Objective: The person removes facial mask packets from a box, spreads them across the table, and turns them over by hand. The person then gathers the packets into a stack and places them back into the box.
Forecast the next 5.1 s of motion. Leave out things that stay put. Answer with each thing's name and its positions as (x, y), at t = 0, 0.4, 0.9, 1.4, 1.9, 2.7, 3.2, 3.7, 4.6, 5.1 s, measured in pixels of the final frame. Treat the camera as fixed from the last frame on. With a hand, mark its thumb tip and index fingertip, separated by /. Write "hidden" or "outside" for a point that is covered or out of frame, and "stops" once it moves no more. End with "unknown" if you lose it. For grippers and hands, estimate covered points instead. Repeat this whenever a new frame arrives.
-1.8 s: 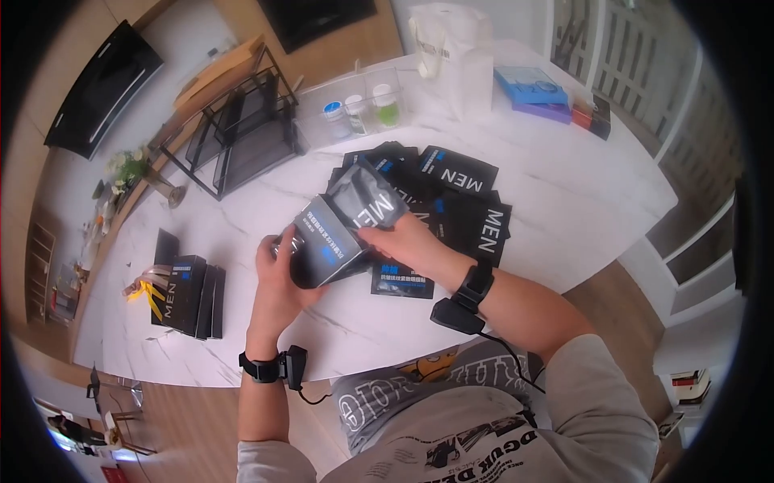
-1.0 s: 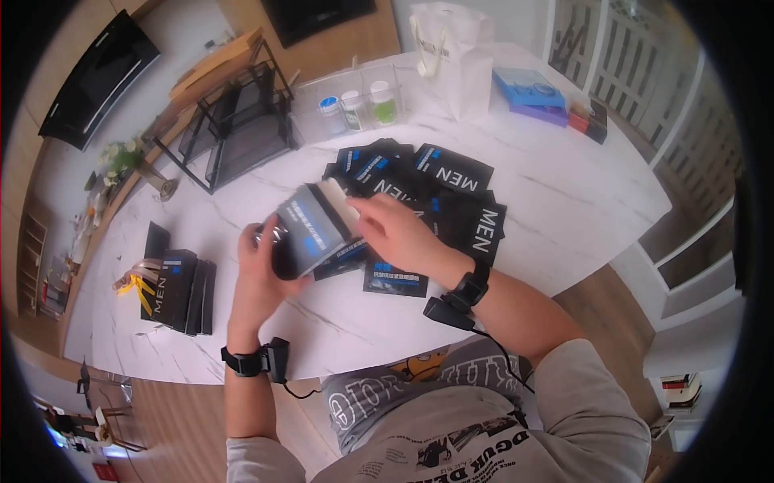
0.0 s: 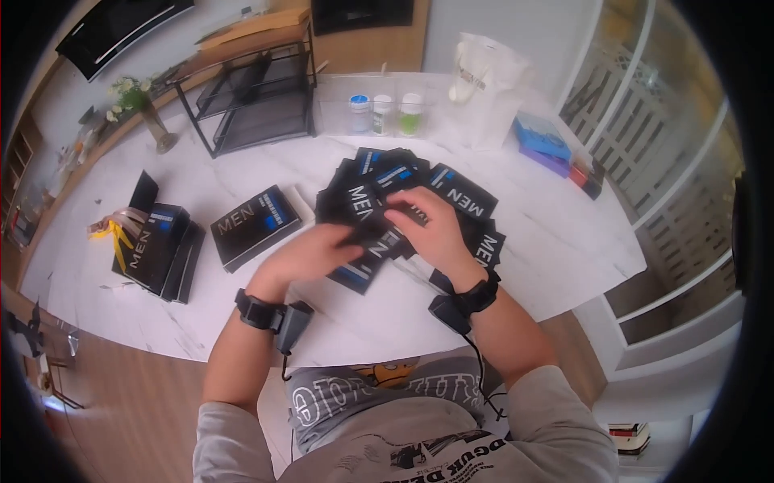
bunch of black MEN mask packets: (369, 250) (318, 187) (309, 182) (327, 199) (287, 166) (316, 169) (349, 181) (348, 178) (352, 172) (354, 174)
left hand: (359, 258)/(355, 245) (310, 203)/(318, 197) (306, 199)/(316, 196) (329, 223)/(335, 215) (281, 189)/(291, 183) (318, 203)/(331, 189) (334, 222)/(338, 210) (330, 222)/(334, 211) (327, 213)/(334, 196) (328, 214)/(335, 199)
right hand: (390, 214)/(391, 199) (399, 224)/(416, 177) (403, 205)/(394, 186) (342, 173)/(330, 145) (352, 252)/(349, 221) (354, 225)/(354, 197) (372, 209)/(373, 203) (377, 203)/(376, 204) (384, 198)/(376, 191) (383, 202)/(377, 193)

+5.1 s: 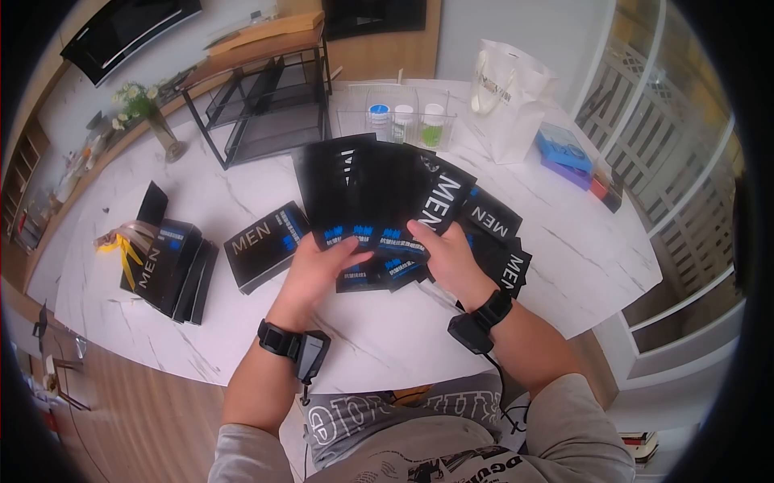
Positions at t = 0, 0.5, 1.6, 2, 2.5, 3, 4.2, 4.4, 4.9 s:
bunch of black MEN mask packets: (380, 196) (377, 194) (372, 245) (373, 249) (374, 252) (373, 233) (370, 237) (369, 236) (376, 222)
left hand: (353, 239)/(359, 221) (348, 237)/(355, 219) (348, 247)/(357, 231) (345, 245)/(357, 233) (345, 245)/(355, 233) (348, 246)/(353, 230) (282, 208)/(353, 224) (284, 208)/(354, 225) (335, 229)/(357, 236)
right hand: (412, 225)/(404, 216) (414, 226)/(406, 212) (411, 249)/(392, 229) (405, 252)/(391, 235) (404, 256)/(391, 235) (402, 242)/(394, 231) (439, 201)/(389, 222) (438, 202)/(389, 222) (404, 237)/(391, 229)

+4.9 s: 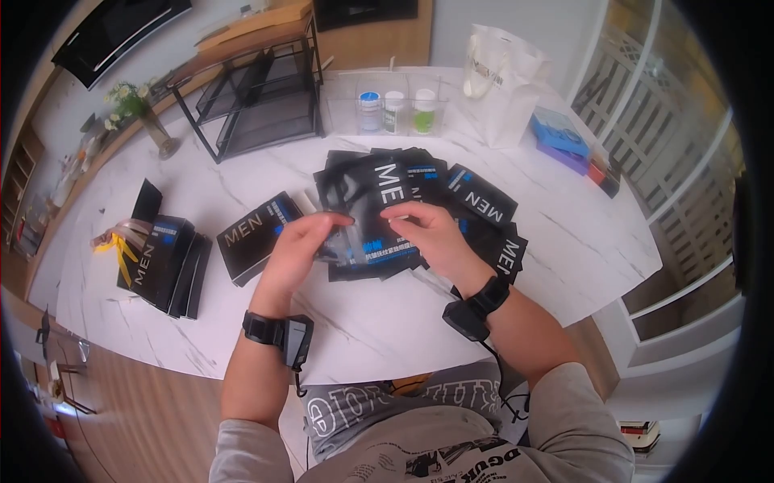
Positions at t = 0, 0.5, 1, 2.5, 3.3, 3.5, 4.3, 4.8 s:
bunch of black MEN mask packets: (366, 209) (370, 216) (366, 211) (342, 248) (365, 260) (365, 240) (353, 190) (357, 187)
left hand: (325, 217)/(347, 224) (320, 221)/(334, 195) (336, 232)/(338, 217) (304, 223)/(313, 204) (340, 267)/(346, 266) (339, 248)/(341, 254) (331, 224)/(339, 211) (328, 223)/(342, 213)
right hand: (395, 223)/(382, 215) (409, 206)/(387, 196) (426, 184)/(378, 207) (381, 260)/(372, 196) (389, 229)/(389, 190) (397, 210)/(412, 173) (388, 221)/(379, 206) (394, 216)/(384, 202)

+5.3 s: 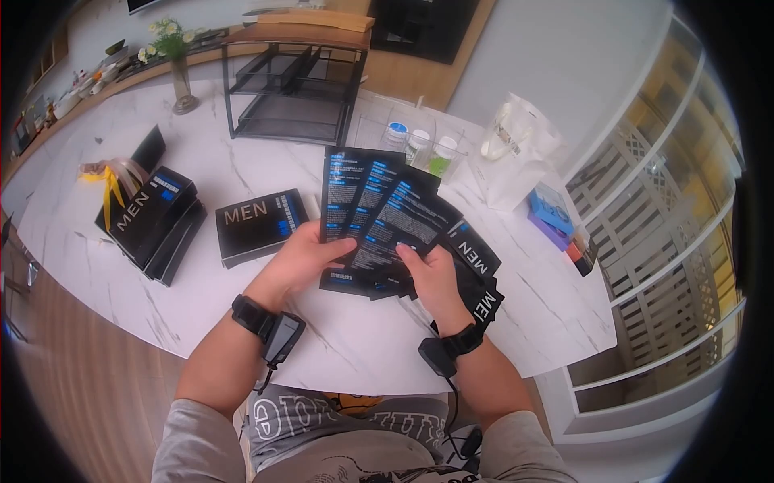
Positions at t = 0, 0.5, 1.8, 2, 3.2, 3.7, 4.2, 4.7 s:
black MEN facial mask box: (261, 226) (261, 226) (261, 226) (261, 226) (346, 215) (384, 237) (382, 235) (377, 226)
bunch of black MEN mask packets: (386, 215) (374, 212) (389, 247) (389, 242) (429, 216) (437, 217) (440, 216) (427, 210)
left hand: (351, 241)/(358, 231) (343, 231)/(350, 218) (371, 273)/(378, 269) (368, 272)/(370, 273) (309, 256)/(315, 182) (343, 274)/(358, 203) (350, 280)/(355, 206) (350, 271)/(353, 198)
right hand: (399, 247)/(394, 237) (407, 244)/(408, 236) (393, 257)/(402, 230) (395, 260)/(400, 235) (442, 228)/(438, 218) (440, 229)/(440, 221) (446, 226)/(447, 221) (434, 231)/(440, 217)

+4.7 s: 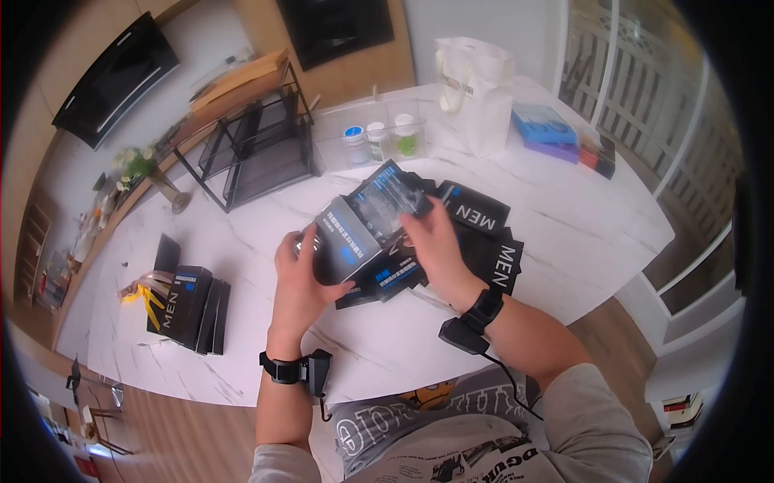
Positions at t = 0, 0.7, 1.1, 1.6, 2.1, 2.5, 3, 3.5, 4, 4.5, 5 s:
black MEN facial mask box: (337, 242) (329, 239) (280, 260) (268, 265) (243, 282) stops
bunch of black MEN mask packets: hidden hidden (377, 249) (382, 245) (342, 247) (361, 271) (368, 249) (344, 218) (340, 205) (333, 228) (340, 218)
left hand: (346, 287)/(313, 226) (336, 282)/(302, 226) (296, 279)/(264, 247) (294, 252)/(284, 242) (341, 261)/(351, 248) (349, 275)/(351, 259) (327, 255)/(333, 264) (346, 264)/(346, 248) (326, 268)/(344, 242) (335, 261)/(338, 249) (344, 265)/(350, 252)
right hand: (401, 218)/(406, 200) (388, 238)/(379, 228) (388, 269)/(389, 222) (403, 237)/(409, 236) (366, 280)/(359, 273) (379, 239)/(387, 201) (405, 212)/(412, 204) (387, 229)/(382, 212) (393, 227)/(386, 219) (377, 246)/(368, 241) (372, 250)/(366, 248)

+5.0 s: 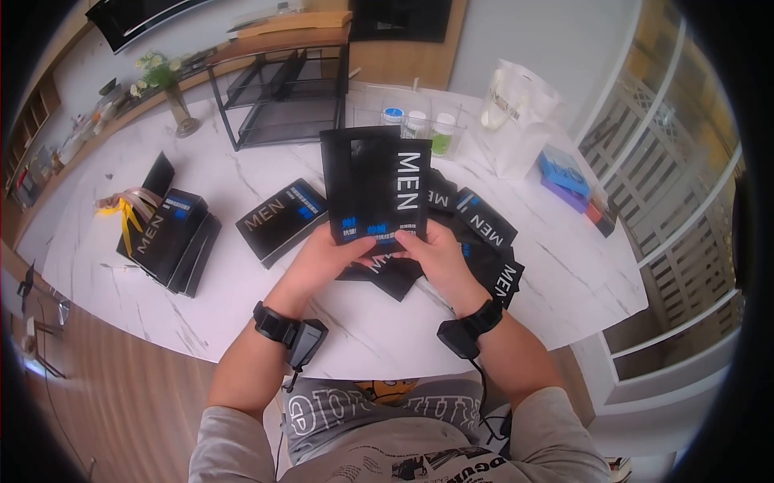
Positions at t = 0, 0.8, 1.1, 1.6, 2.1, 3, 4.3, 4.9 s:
bunch of black MEN mask packets: (377, 188) (334, 164) (364, 168) (344, 165) (391, 202) (378, 179) (389, 184) (391, 186)
black MEN mask packet: hidden (422, 234) (411, 216) (394, 222) (420, 218) (420, 195) (436, 202) (436, 207)
left hand: (368, 236)/(376, 225) (330, 204)/(337, 194) (345, 220)/(348, 213) (335, 208)/(337, 204) (373, 239)/(378, 235) (357, 222)/(363, 211) (359, 227)/(364, 214) (363, 229)/(369, 213)
right hand: (401, 230)/(392, 226) (400, 259)/(397, 249) (459, 200)/(452, 189) (441, 206)/(430, 199) (414, 222)/(441, 219) (420, 219)/(412, 214) stops

